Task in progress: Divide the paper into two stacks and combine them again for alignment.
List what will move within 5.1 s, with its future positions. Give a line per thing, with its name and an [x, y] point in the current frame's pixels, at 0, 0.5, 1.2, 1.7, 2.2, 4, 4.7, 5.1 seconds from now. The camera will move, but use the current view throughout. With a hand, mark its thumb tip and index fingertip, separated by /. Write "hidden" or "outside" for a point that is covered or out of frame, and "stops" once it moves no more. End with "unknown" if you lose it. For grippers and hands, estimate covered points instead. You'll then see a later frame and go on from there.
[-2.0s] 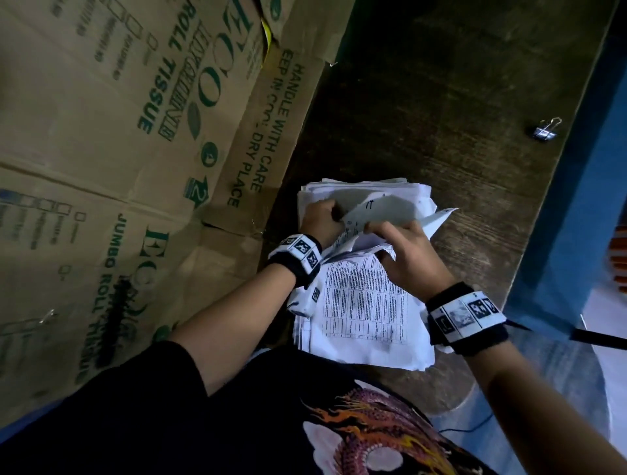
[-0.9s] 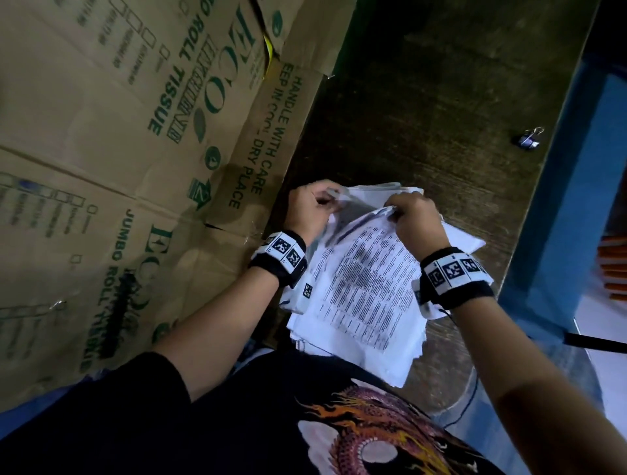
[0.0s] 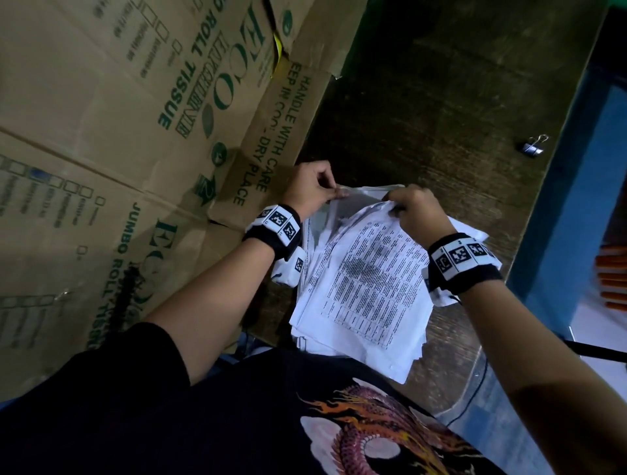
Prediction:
stack of printed white paper: [368, 280] [368, 280] [367, 276] [360, 272] [361, 278] [428, 212] [421, 229] [401, 228]
left hand: [349, 195]/[334, 188] [326, 222]/[328, 214] [308, 232]/[311, 234] [315, 233]/[289, 218] [343, 268]/[311, 233] [387, 191]/[375, 163] [403, 187]/[389, 185] [337, 178]/[339, 156]
right hand: [403, 214]/[393, 215] [405, 215]/[393, 216] [347, 211]/[330, 196] [399, 209]/[430, 198] [387, 269]/[422, 269] [482, 219]/[495, 197] [467, 196]/[458, 166] [485, 257]/[502, 233]

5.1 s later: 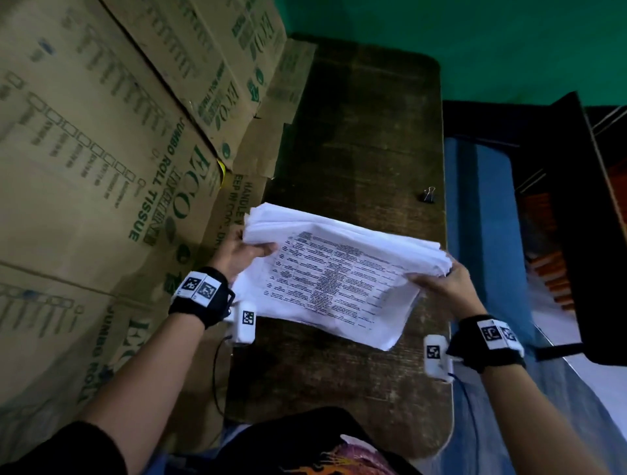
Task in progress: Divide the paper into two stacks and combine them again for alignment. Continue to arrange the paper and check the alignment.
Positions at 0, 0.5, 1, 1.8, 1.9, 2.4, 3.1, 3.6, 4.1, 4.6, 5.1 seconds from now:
stack of printed white paper: [338, 274] [343, 245] [342, 265] [372, 230] [368, 232] [342, 231] [347, 222] [348, 215] [338, 286] [336, 316] [338, 307]
left hand: [278, 248]/[275, 232] [278, 252]/[254, 234] [276, 260]/[281, 243] [352, 221]/[350, 189] [345, 215]/[344, 201] [298, 217]/[297, 204] [298, 223]/[299, 211] [308, 217]/[300, 194] [305, 254]/[290, 236] [310, 282]/[283, 262] [359, 266]/[333, 247]
right hand: [408, 281]/[415, 260] [408, 275]/[410, 256] [411, 283]/[412, 264] [401, 189]/[364, 177] [391, 192]/[361, 178] [391, 217]/[394, 205] [398, 224]/[403, 194] [392, 226]/[395, 208] [379, 257]/[392, 241] [369, 271]/[373, 273] [368, 274]/[372, 256]

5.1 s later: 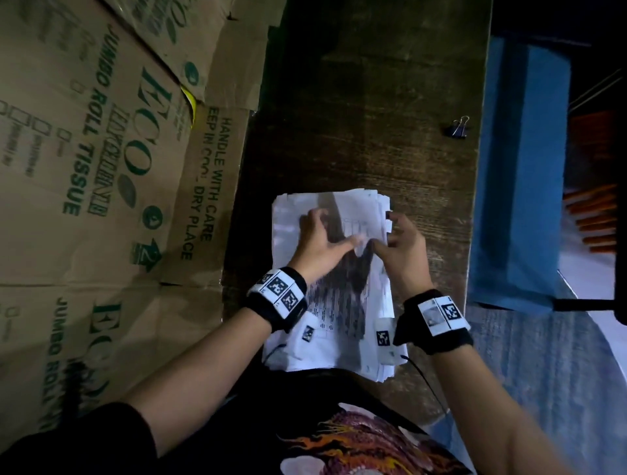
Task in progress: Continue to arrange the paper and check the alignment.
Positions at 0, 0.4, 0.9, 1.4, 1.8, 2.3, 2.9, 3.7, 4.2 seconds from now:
stack of printed white paper: [335, 282] [341, 288] [343, 286] [359, 282] [355, 275] [334, 279] [378, 282] [434, 256] [332, 234]
left hand: [361, 235]/[330, 208] [363, 230]/[355, 223] [350, 237]/[352, 240] [348, 215]/[354, 197] [337, 200]/[331, 215] [357, 269]/[360, 243] [323, 250]/[321, 203] [356, 230]/[370, 236] [283, 215]/[267, 194]
right hand: [373, 242]/[379, 219] [357, 249]/[357, 236] [366, 248]/[367, 241] [408, 255]/[404, 245] [391, 250]/[391, 233] [362, 271]/[366, 246] [439, 277]/[443, 252] [520, 256]/[527, 216] [393, 220]/[404, 213]

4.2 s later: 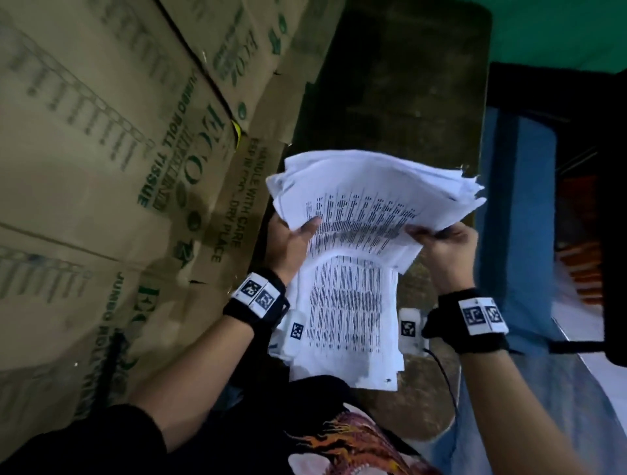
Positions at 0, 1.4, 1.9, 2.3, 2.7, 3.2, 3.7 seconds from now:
stack of printed white paper: [355, 240] [363, 256] [366, 270] [344, 295] [358, 294] [351, 293] [345, 297]
left hand: [316, 221]/[304, 203] [323, 219]/[327, 206] [324, 229]/[319, 212] [301, 258]/[292, 243] [301, 285]/[294, 270] [290, 300]/[290, 291] [312, 296]/[290, 286]
right hand: [405, 232]/[415, 226] [446, 224]/[457, 215] [424, 202]/[433, 188] [380, 271]/[385, 261] [411, 273]/[412, 268] [398, 271]/[397, 260] [368, 287]/[396, 284]

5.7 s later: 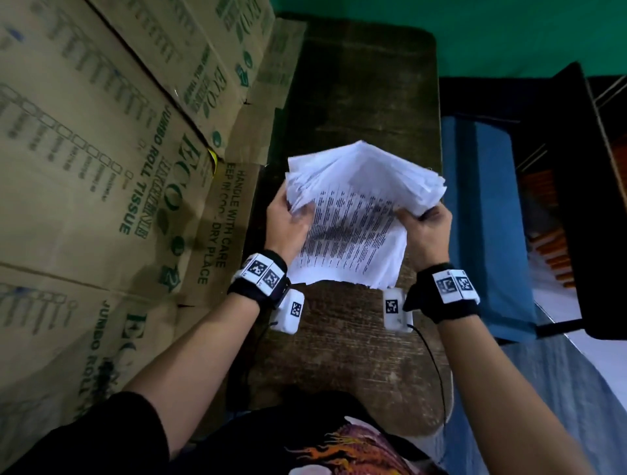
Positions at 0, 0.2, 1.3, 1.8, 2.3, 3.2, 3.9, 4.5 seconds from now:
stack of printed white paper: [357, 215] [359, 204] [339, 248] [339, 231] [340, 247] [360, 226] [354, 203] [346, 217]
left hand: [315, 201]/[310, 184] [310, 207]/[298, 183] [300, 215]/[297, 211] [273, 216]/[257, 203] [274, 250]/[268, 222] [311, 206]/[283, 175] [306, 198]/[299, 186] [302, 211]/[305, 194]
right hand: [397, 213]/[401, 203] [398, 213]/[405, 194] [385, 241]/[389, 234] [380, 275]/[384, 258] [407, 256]/[412, 237] [390, 192]/[383, 181] [400, 197]/[410, 168] [392, 225]/[391, 201]

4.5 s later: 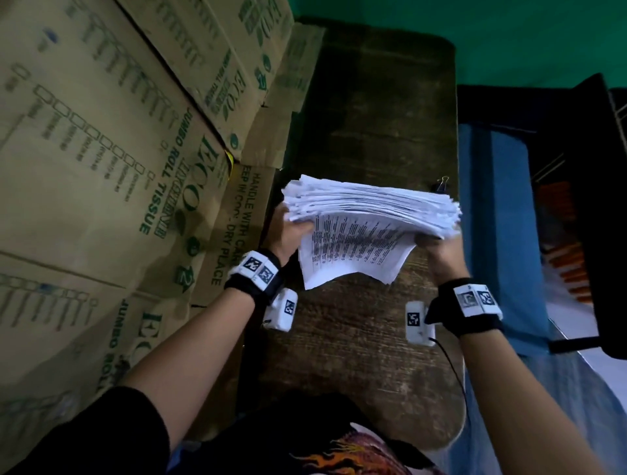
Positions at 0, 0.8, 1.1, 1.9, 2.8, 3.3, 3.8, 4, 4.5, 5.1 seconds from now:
stack of printed white paper: [366, 225] [369, 222] [369, 239] [352, 312] [348, 309] [348, 310] [348, 311] [347, 311] [350, 309] [283, 260]
left hand: [322, 218]/[325, 201] [319, 231]/[312, 201] [318, 229]/[301, 199] [300, 268]/[301, 266] [301, 267]/[303, 264] [301, 270]/[302, 265] [305, 279]/[311, 274] [309, 277]/[312, 272] [326, 296]/[318, 276] [209, 240]/[190, 228]
right hand: [412, 235]/[412, 211] [396, 249]/[398, 229] [401, 240]/[414, 218] [381, 275]/[402, 247] [334, 271]/[313, 251] [335, 272]/[317, 254] [339, 266]/[318, 259] [339, 269]/[328, 262] [373, 257]/[362, 270] [314, 251]/[315, 257]

